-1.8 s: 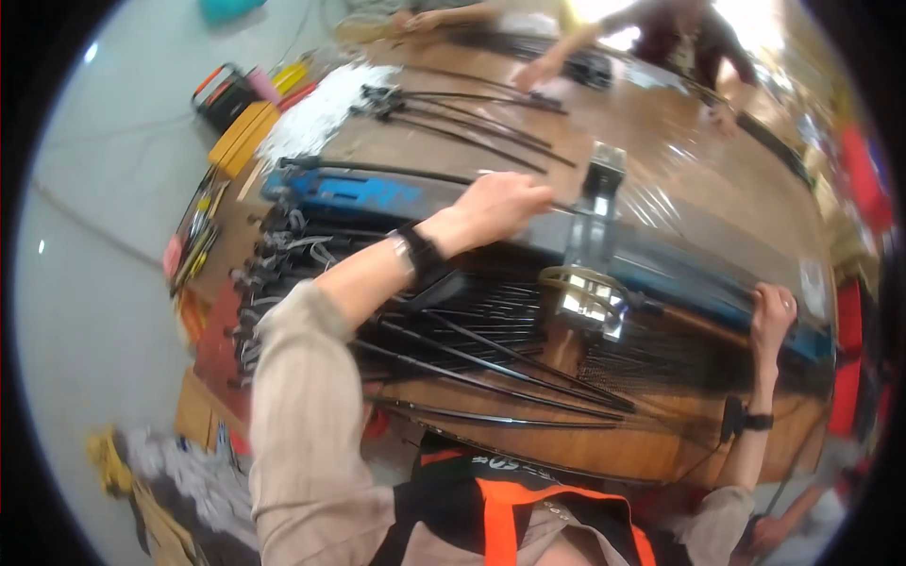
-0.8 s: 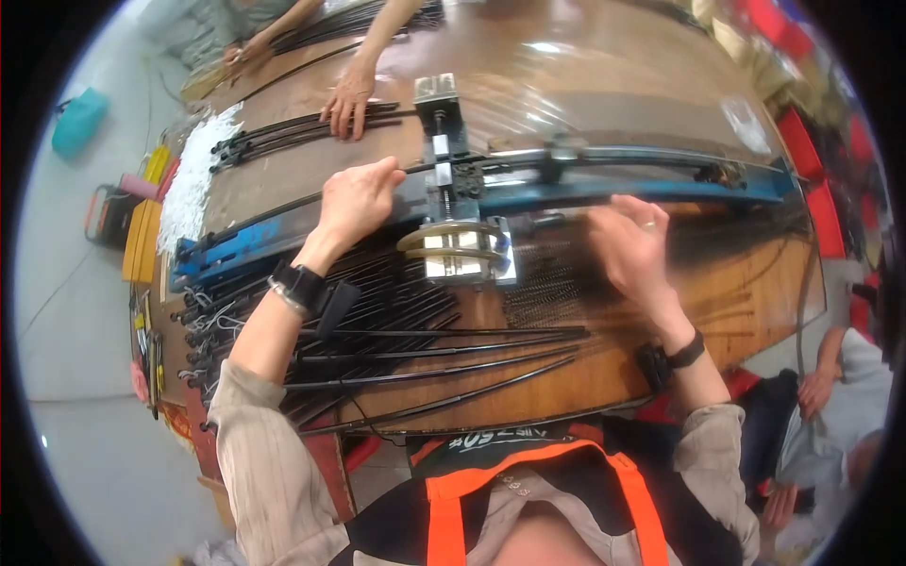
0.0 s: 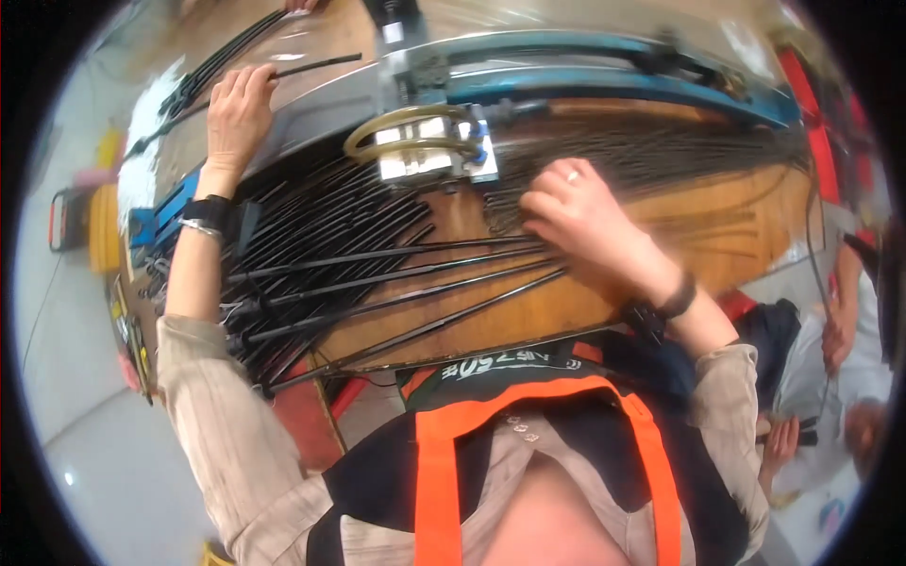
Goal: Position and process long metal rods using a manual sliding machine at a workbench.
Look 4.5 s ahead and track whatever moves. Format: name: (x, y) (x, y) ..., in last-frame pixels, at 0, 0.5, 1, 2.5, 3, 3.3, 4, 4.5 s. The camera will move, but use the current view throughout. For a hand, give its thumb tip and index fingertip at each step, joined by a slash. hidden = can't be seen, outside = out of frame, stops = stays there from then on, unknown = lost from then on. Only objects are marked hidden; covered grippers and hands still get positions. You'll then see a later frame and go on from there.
black metal rod with end cap: (234, 88) (233, 75) (232, 62) hidden hidden hidden hidden hidden
black metal rod with end cap: hidden hidden (279, 224) (429, 49) (405, 78) (348, 90) (138, 138) (154, 202)
long thin coil spring: hidden hidden (605, 188) (691, 127) (661, 114) (660, 98) outside outside
left hand: (281, 90)/(280, 80) (422, 274)/(422, 258) (302, 218)/(312, 194) (474, 50)/(518, 36) (491, 75)/(533, 58) (424, 81)/(483, 54) (132, 143)/(126, 128) (150, 208)/(142, 191)
right hand: (537, 220)/(542, 201) (518, 237)/(516, 223) (501, 213)/(498, 202) (684, 119)/(708, 99) (647, 107)/(661, 83) (619, 117)/(630, 84) (467, 32)/(465, 24) (360, 32)/(362, 24)

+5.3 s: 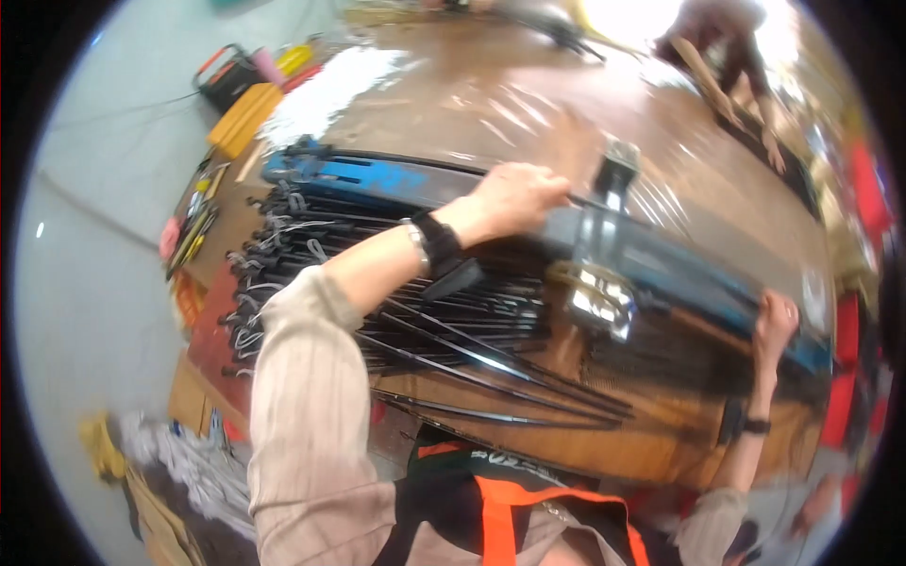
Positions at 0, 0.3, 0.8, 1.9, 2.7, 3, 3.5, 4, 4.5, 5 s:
black metal rod with end cap: (467, 170) (470, 179) (474, 181) (449, 131) (522, 59) stops
black metal rod with end cap: hidden hidden hidden (487, 353) (552, 342) (527, 272) (384, 157) (391, 164) (478, 173) (482, 176)
long thin coil spring: hidden hidden hidden (667, 415) (684, 387) (686, 320) (672, 167) (534, 73) hidden hidden
metal sliding carriage of the machine: (776, 307) (782, 309) (737, 296) (780, 313) stops
left hand: (555, 203)/(554, 196) (559, 205)/(546, 202) (560, 205)/(547, 202) (496, 173)/(514, 157) (557, 360)/(584, 346) (554, 284)/(581, 273) (394, 162)/(407, 132) (390, 169)/(401, 144) (563, 202)/(557, 196) (566, 202)/(548, 202)
right hand: (765, 301)/(765, 297) (759, 293)/(760, 292) (717, 306)/(718, 289) (598, 433)/(599, 419) (672, 387)/(683, 374) (703, 365)/(714, 348) (608, 195)/(607, 192) (583, 203)/(592, 205) (765, 301)/(767, 298) (761, 301)/(764, 293)

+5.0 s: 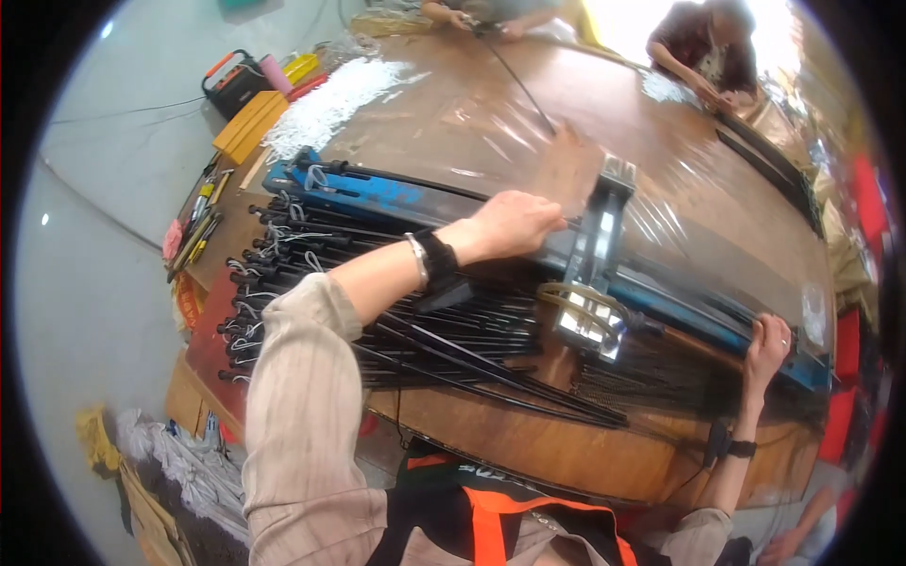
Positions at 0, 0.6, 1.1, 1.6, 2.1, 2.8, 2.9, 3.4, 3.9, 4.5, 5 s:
black metal rod with end cap: (474, 195) (468, 205) (493, 206) (489, 123) stops
black metal rod with end cap: (474, 358) (474, 358) (474, 358) (474, 358) (474, 358) (511, 383) (530, 371) (519, 324) (411, 151) (369, 188) (466, 188)
long thin coil spring: hidden hidden hidden hidden hidden (666, 412) (658, 408) (681, 349) (649, 212) hidden hidden
metal sliding carriage of the machine: (779, 334) (788, 351) (788, 351) (788, 351) (788, 351) (788, 351) (788, 351) (788, 351) (788, 351) (788, 351) (779, 336)
left hand: (558, 223)/(541, 222) (556, 231)/(542, 230) (539, 207)/(539, 209) (637, 462)/(640, 449) (687, 529)/(696, 516) (525, 397)/(544, 381) (546, 376)/(567, 364) (547, 319)/(568, 311) (414, 159)/(422, 134) (386, 193)/(388, 177) (549, 220)/(540, 213)
right hand: (758, 322)/(760, 314) (658, 354)/(668, 337) (645, 347)/(654, 341) (596, 430)/(601, 422) (582, 431)/(583, 429) (652, 400)/(654, 390) (653, 396)/(659, 382) (705, 393)/(711, 374) (609, 223)/(608, 216) (622, 240)/(631, 246) (760, 319)/(762, 320)

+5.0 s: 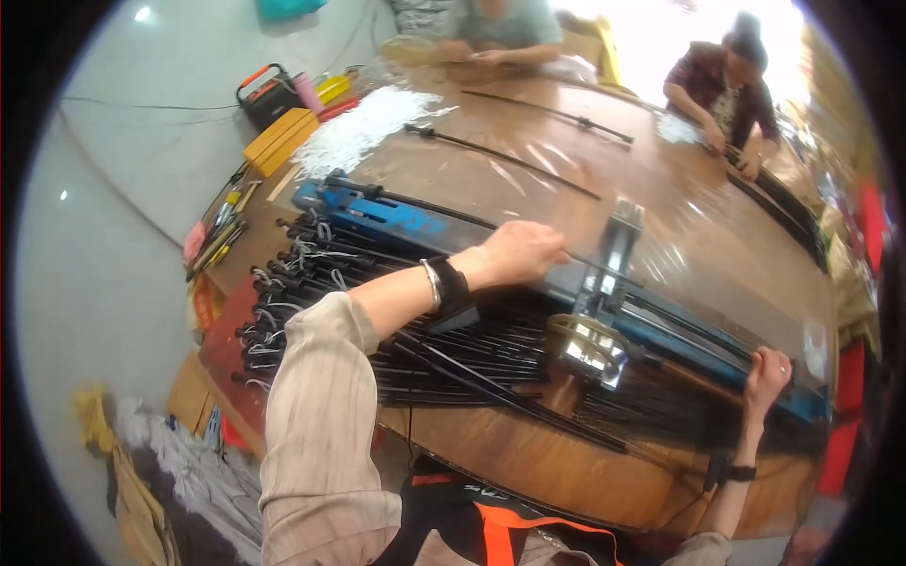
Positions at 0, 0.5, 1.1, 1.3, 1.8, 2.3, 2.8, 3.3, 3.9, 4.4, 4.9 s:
black metal rod with end cap: (488, 225) (491, 235) (493, 237) (496, 244) (472, 195) (493, 196) (493, 196) (493, 196) (493, 196) (493, 196) hidden
black metal rod with end cap: (481, 382) (481, 382) (481, 382) (481, 382) (481, 382) (487, 385) (520, 362) (487, 191) (376, 223) (433, 227) (479, 230)
long thin coil spring: hidden hidden (703, 461) (691, 462) (662, 464) (666, 435) (690, 430) (714, 284) (613, 132) hidden hidden
metal sliding carriage of the machine: (776, 368) (778, 377) (789, 383) (789, 383) (789, 383) (789, 383) (789, 383) (789, 383) (789, 383) (764, 347) (777, 364)
left hand: (562, 258)/(553, 251) (568, 264)/(552, 265) (552, 255)/(540, 255) (548, 262)/(536, 261) (499, 226)/(504, 218) (531, 407)/(557, 393) (543, 384)/(570, 375) (484, 201)/(512, 174) (373, 228)/(385, 206) (472, 237)/(476, 229) (561, 260)/(551, 260)
right hand: (758, 354)/(760, 354) (754, 358)/(758, 354) (654, 372)/(661, 357) (630, 378)/(638, 361) (584, 453)/(590, 448) (633, 434)/(644, 427) (672, 424)/(678, 413) (694, 367)/(695, 362) (565, 266)/(571, 264) (746, 340)/(746, 340) (758, 351)/(761, 352)

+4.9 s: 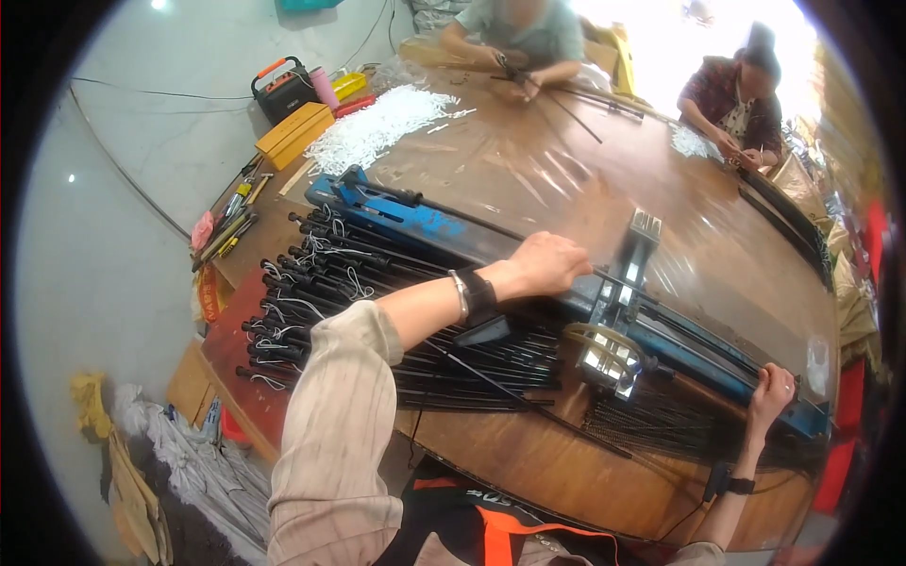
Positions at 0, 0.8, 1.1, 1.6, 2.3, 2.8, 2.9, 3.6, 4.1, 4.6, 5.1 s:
black metal rod with end cap: (503, 232) (500, 234) (510, 243) (500, 204) (547, 161) stops
black metal rod with end cap: (488, 379) (488, 379) (488, 379) (488, 379) (504, 324) (445, 194) (423, 201) (423, 205) (405, 214) (401, 206) (495, 226)
long thin coil spring: (679, 478) (679, 478) (679, 478) (672, 479) (691, 384) (718, 252) (704, 198) (657, 147) (654, 138) (664, 284) hidden
left hand: (582, 268)/(572, 267) (579, 265)/(568, 265) (576, 270)/(564, 271) (527, 236)/(542, 224) (549, 339)/(564, 335) (462, 198)/(478, 173) (439, 209)/(451, 185) (442, 215)/(446, 197) (428, 222)/(430, 205) (427, 218)/(430, 204) (576, 264)/(563, 259)
right hand: (764, 369)/(768, 370) (671, 387)/(680, 369) (649, 387)/(656, 371) (604, 455)/(614, 449) (699, 417)/(709, 405) (635, 262)/(633, 260) (626, 255)/(626, 253) (601, 261)/(600, 255) (620, 256)/(619, 243) (693, 305)/(687, 303) (763, 369)/(764, 367)

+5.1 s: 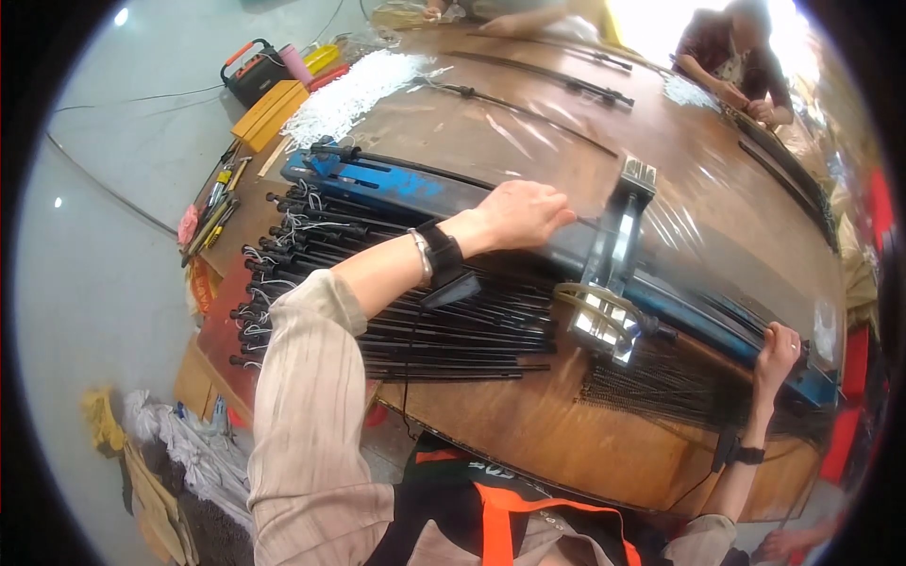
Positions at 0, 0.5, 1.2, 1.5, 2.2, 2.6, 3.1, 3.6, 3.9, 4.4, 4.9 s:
black metal rod with end cap: (481, 184) (485, 195) (490, 196) (465, 157) (487, 112) stops
black metal rod with end cap: hidden hidden hidden hidden (432, 272) (457, 251) (455, 296) (499, 343) (591, 292) (656, 294) (596, 266)
long thin coil spring: hidden hidden hidden hidden (672, 398) (684, 407) (646, 396) (641, 408) (728, 366) (737, 384) (723, 360)
metal sliding carriage of the machine: (787, 344) (754, 328) (794, 359) stops
left hand: (567, 218)/(553, 214) (567, 221)/(553, 220) (571, 219)/(557, 216) (522, 183)/(516, 180) (469, 289)/(468, 281) (477, 261)/(488, 251) (465, 312)/(490, 301) (515, 363)/(547, 352) (591, 311)/(638, 309) (657, 304)/(692, 309) (624, 284)/(666, 288)
right hand: (771, 330)/(772, 328) (735, 333)/(739, 319) (647, 350)/(655, 329) (617, 385)/(634, 366) (603, 387)/(608, 382) (596, 384)/(599, 379) (582, 377)/(586, 371) (599, 393)/(612, 371) (706, 368)/(731, 353) (745, 373)/(765, 363) (716, 364)/(731, 347)

